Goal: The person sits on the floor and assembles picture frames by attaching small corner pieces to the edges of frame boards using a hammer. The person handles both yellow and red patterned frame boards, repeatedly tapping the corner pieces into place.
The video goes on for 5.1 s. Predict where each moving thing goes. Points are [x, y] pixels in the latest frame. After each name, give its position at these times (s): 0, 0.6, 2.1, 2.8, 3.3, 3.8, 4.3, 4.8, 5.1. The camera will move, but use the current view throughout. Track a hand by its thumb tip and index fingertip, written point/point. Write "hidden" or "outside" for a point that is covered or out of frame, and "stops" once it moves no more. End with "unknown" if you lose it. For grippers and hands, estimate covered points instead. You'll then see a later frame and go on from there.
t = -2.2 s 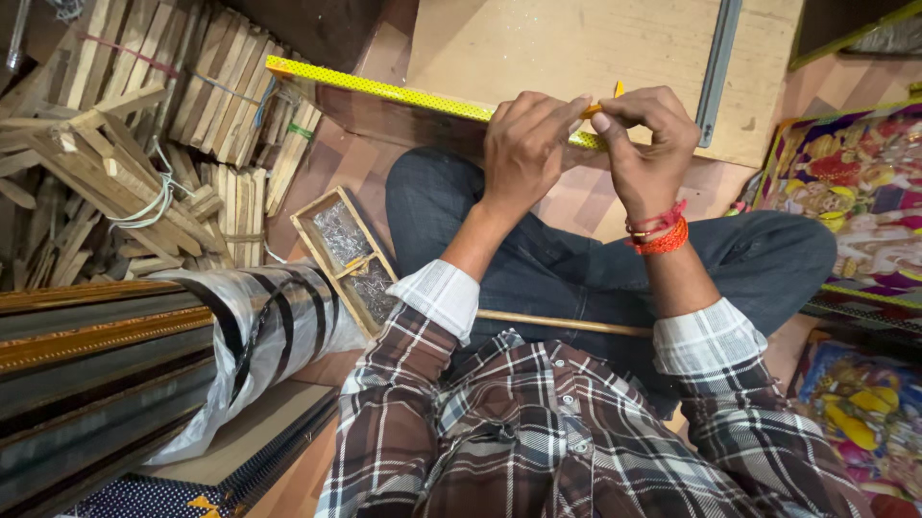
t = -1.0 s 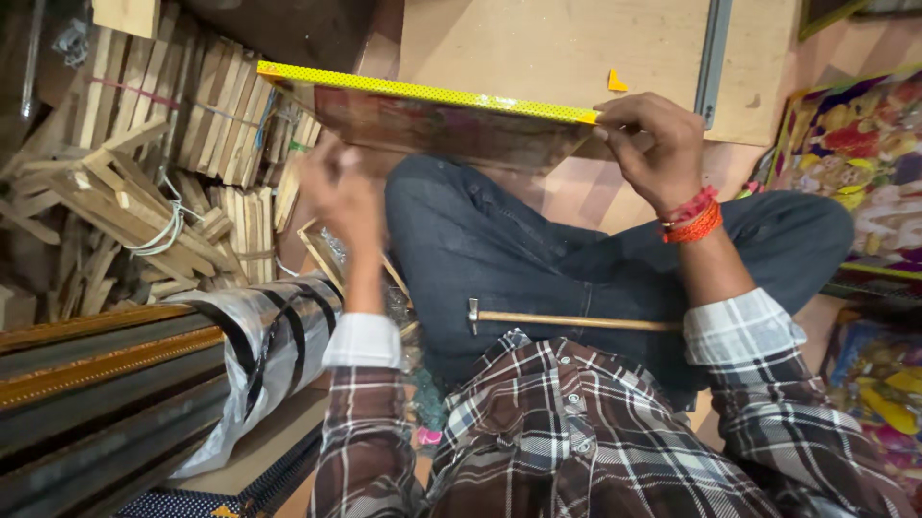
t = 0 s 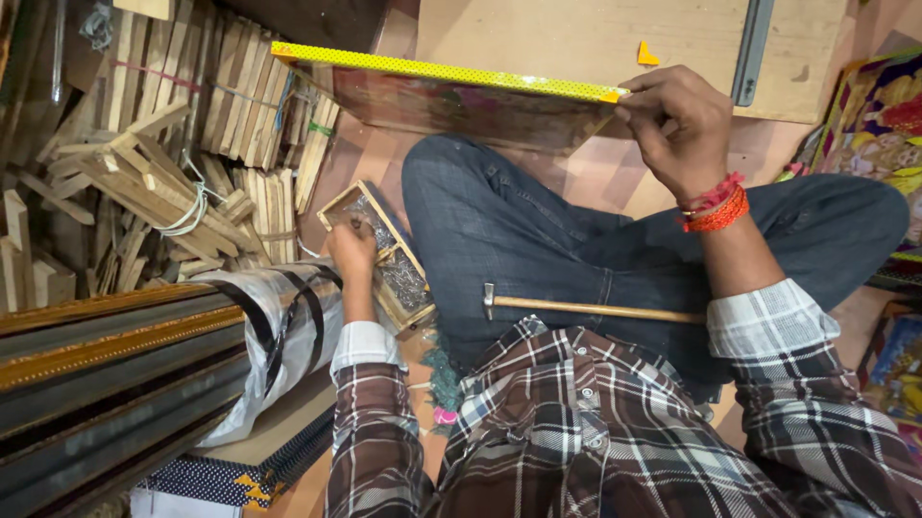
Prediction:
yellow-edged picture frame: [454, 104] [455, 101] [467, 79] [462, 84] [460, 84] [456, 87] [450, 90] [453, 95] [666, 103]
wooden-handled hammer: [591, 308] [591, 308] [613, 277] [672, 166] [680, 171] [680, 164] [678, 170] [711, 181] [814, 90]
golden-orange corner piece: [612, 96] [608, 101] [625, 94] [621, 103] [614, 99] [614, 100] [614, 102] [617, 101] [512, 28]
left hand: [366, 220]/[364, 217] [361, 183]/[354, 178] [615, 98]/[615, 85] [609, 105]/[609, 90] [606, 112]/[600, 59] [608, 112]/[599, 63] [618, 119]/[609, 89] [637, 114]/[615, 79] [548, 34]/[531, 12]
right hand: [628, 105]/[629, 102] [625, 108]/[630, 110] [673, 314]/[663, 281] [728, 263]/[725, 219] [722, 243]/[723, 211] [722, 249]/[722, 201] [718, 260]/[720, 214] [711, 271]/[725, 218] [720, 196]/[734, 162]

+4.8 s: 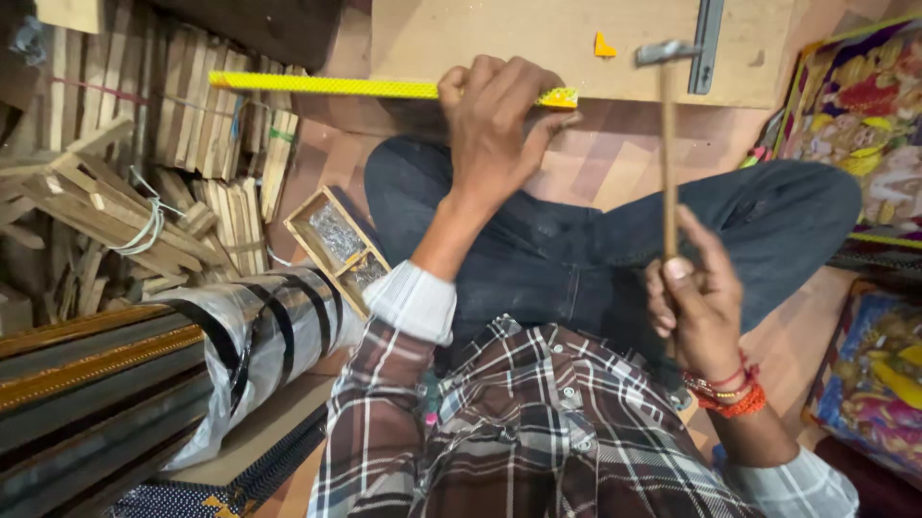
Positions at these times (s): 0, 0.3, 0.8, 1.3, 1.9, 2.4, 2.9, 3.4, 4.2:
yellow-edged picture frame: [395, 101] [602, 102] [635, 140] [467, 134] [623, 150] [654, 159] [608, 138] [588, 130] [576, 145]
wooden-handled hammer: [668, 173] [744, 86] [478, 43] [497, 51] [473, 50] [502, 82] [548, 166] [615, 159] [612, 75]
golden-orange corner piece: [562, 99] [440, 32] [444, 66] [447, 94] [433, 104] [428, 118] [429, 104] [451, 87] [451, 103]
left hand: [582, 111]/[557, 78] [475, 38]/[461, 14] [453, 106]/[450, 93] [356, 236]/[349, 225] [344, 168]/[336, 158] [451, 118]/[445, 109] [447, 100]/[442, 92] [473, 100]/[457, 71] [466, 115]/[455, 96]
right hand: [670, 264]/[682, 210] [662, 193]/[672, 159] [468, 119]/[487, 103] [496, 122]/[506, 105] [471, 122]/[477, 101] [509, 123]/[504, 56] [647, 265]/[620, 222] [663, 263]/[652, 229] [606, 198]/[600, 166]

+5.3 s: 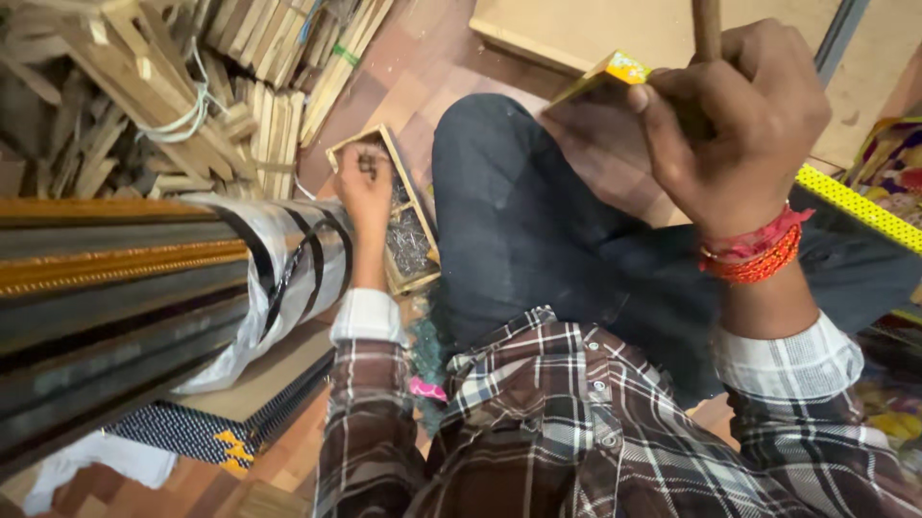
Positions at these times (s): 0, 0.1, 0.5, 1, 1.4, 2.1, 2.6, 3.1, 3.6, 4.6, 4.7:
yellow-edged picture frame: [807, 194] [810, 195] [803, 198] [789, 177] [787, 168] [786, 147] [783, 130] [787, 134] [669, 88] [594, 15] [589, 20]
wooden-handled hammer: [706, 32] [707, 33] [705, 35] [781, 116] [770, 172] outside [832, 115] [772, 110] [650, 258] [636, 318] [636, 318]
golden-orange corner piece: [619, 70] [619, 72] [633, 87] [623, 69] [615, 55] [636, 40] [643, 34] [643, 29] outside outside outside
golden-orange corner piece: [724, 59] [724, 59] [724, 59] [724, 59] [724, 59] [724, 59] [724, 59] [724, 59] [724, 59] [767, 49] [761, 45]
left hand: [386, 147]/[380, 146] [411, 121]/[404, 117] [626, 90]/[624, 81] [627, 79]/[624, 69] [637, 60]/[635, 56] [651, 63]/outside [664, 57]/[628, 3] [656, 54]/outside outside [770, 61]/[836, 1] [764, 54]/[819, 8]
right hand: [665, 112]/[678, 97] [662, 111]/[673, 99] [653, 117]/[668, 102] [780, 248]/[814, 186] [799, 276]/[807, 240] [832, 278]/[871, 239] [825, 256]/[832, 210] [809, 259]/[812, 197] [702, 317]/[699, 284] [810, 54]/[822, 32] [797, 56]/[831, 27]

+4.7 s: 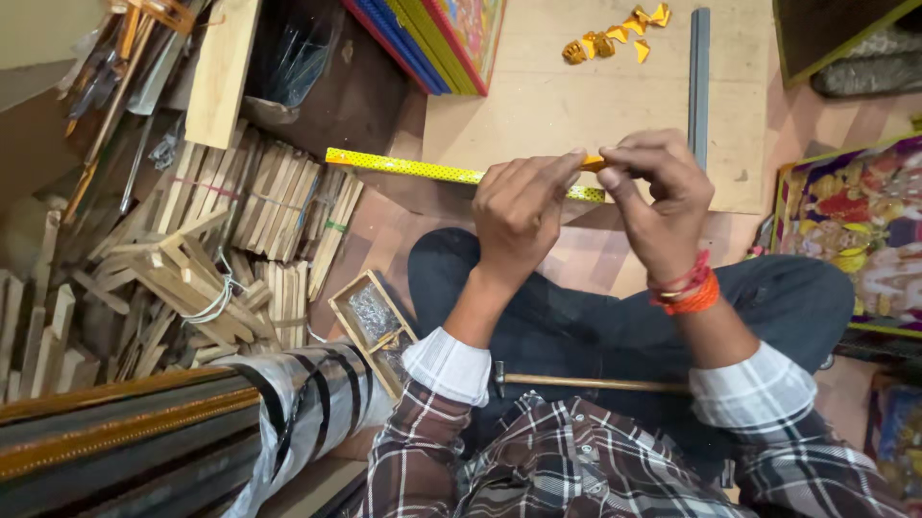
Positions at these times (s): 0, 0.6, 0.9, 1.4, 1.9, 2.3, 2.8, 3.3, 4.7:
yellow-edged picture frame: [449, 186] [450, 196] [446, 193] [438, 183] [464, 172] [464, 177] [467, 179] [419, 162] [465, 177]
wooden-handled hammer: [591, 381] [591, 381] [591, 381] [591, 381] [591, 381] [591, 381] [591, 381] [591, 381] [674, 236]
golden-orange corner piece: [336, 157] [334, 167] [335, 159] [330, 144] [340, 110] [338, 116] [340, 120] [335, 127] [360, 142]
golden-orange corner piece: [592, 163] [586, 175] [580, 181] [586, 191] [589, 168] [583, 173] [585, 173] [580, 185] [598, 202]
left hand: [572, 176]/[582, 148] [567, 188]/[574, 164] [576, 203]/[575, 164] [539, 182]/[547, 149] [384, 305]/[382, 300] [383, 311]/[386, 299] [368, 300]/[366, 295] [527, 193]/[521, 182] [582, 202]/[583, 185]
right hand: [600, 170]/[607, 151] [592, 177]/[602, 168] [585, 185]/[595, 174] [596, 198]/[601, 190] [593, 174]/[600, 168] [590, 180]/[602, 180] [590, 179]/[605, 181] [587, 195]/[597, 195] [747, 324]/[724, 279]

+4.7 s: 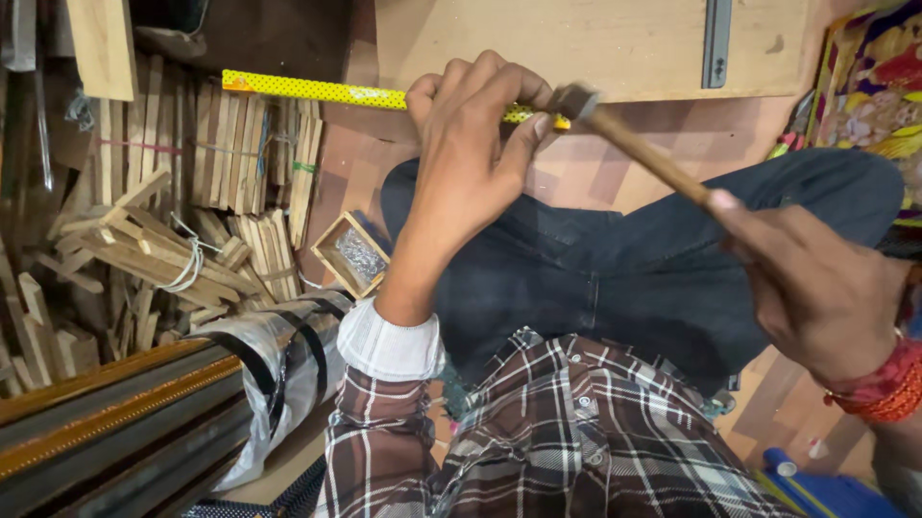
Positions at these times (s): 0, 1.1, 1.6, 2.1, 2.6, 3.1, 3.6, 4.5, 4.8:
yellow-edged picture frame: [389, 109] [386, 113] [386, 112] [383, 116] [387, 115] [376, 128] [556, 147] [620, 139] [617, 136]
wooden-handled hammer: [655, 163] [839, 177] [693, 155] [659, 150] [648, 184] [657, 191] [536, 83] [447, 52] [447, 55]
golden-orange corner piece: [560, 124] [551, 115] [552, 119] [550, 118] [552, 115] [543, 124] [429, 131] [449, 150] [450, 150]
left hand: [543, 124]/[542, 101] [543, 121]/[523, 63] [541, 126]/[521, 68] [548, 129]/[541, 81] [566, 129]/[541, 101] [571, 134]/[541, 105] [444, 123]/[433, 121] outside outside
right hand: [754, 253]/[726, 204] [774, 257]/[795, 214] [758, 238]/[719, 193] [736, 240]/[716, 196] [687, 268]/[688, 227] [670, 272]/[682, 219] [528, 187]/[544, 147] [467, 160]/[481, 151] [465, 159]/[481, 150]

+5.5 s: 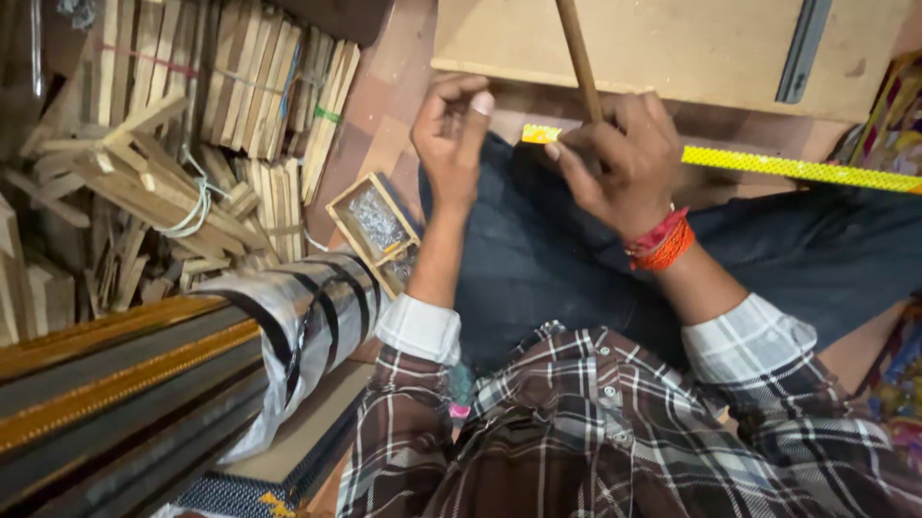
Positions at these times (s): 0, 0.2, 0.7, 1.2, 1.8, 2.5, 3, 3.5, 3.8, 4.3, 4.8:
yellow-edged picture frame: [720, 161] [725, 164] [746, 170] [722, 167] [721, 167] [717, 161] [717, 160] [550, 114] [517, 92] [490, 100] [478, 120]
wooden-handled hammer: [579, 60] [581, 69] [607, 89] [621, 171] [627, 168] [645, 165] [624, 158] [592, 321] [625, 324] stops
golden-orange corner piece: [536, 137] [538, 136] [551, 138] [542, 133] [532, 126] [539, 120] [541, 118] [381, 74] [361, 68] [321, 57] [316, 78]
left hand: [482, 98]/[482, 85] [513, 131]/[510, 113] [543, 134]/[538, 132] [540, 131]/[540, 123] [544, 132]/[531, 101] [562, 132]/[553, 107] [560, 130]/[550, 108] [366, 58]/[363, 50] [369, 40]/[372, 22] [632, 141]/[649, 102] [676, 130]/[669, 104]
right hand: [553, 145]/[575, 143] [552, 147]/[576, 140] [606, 157]/[624, 99] [695, 267]/[668, 220] [691, 270]/[670, 229] [701, 258]/[680, 215] [700, 260]/[670, 214] [648, 333]/[650, 322] [763, 26]/outside outside [698, 103]/[727, 45]

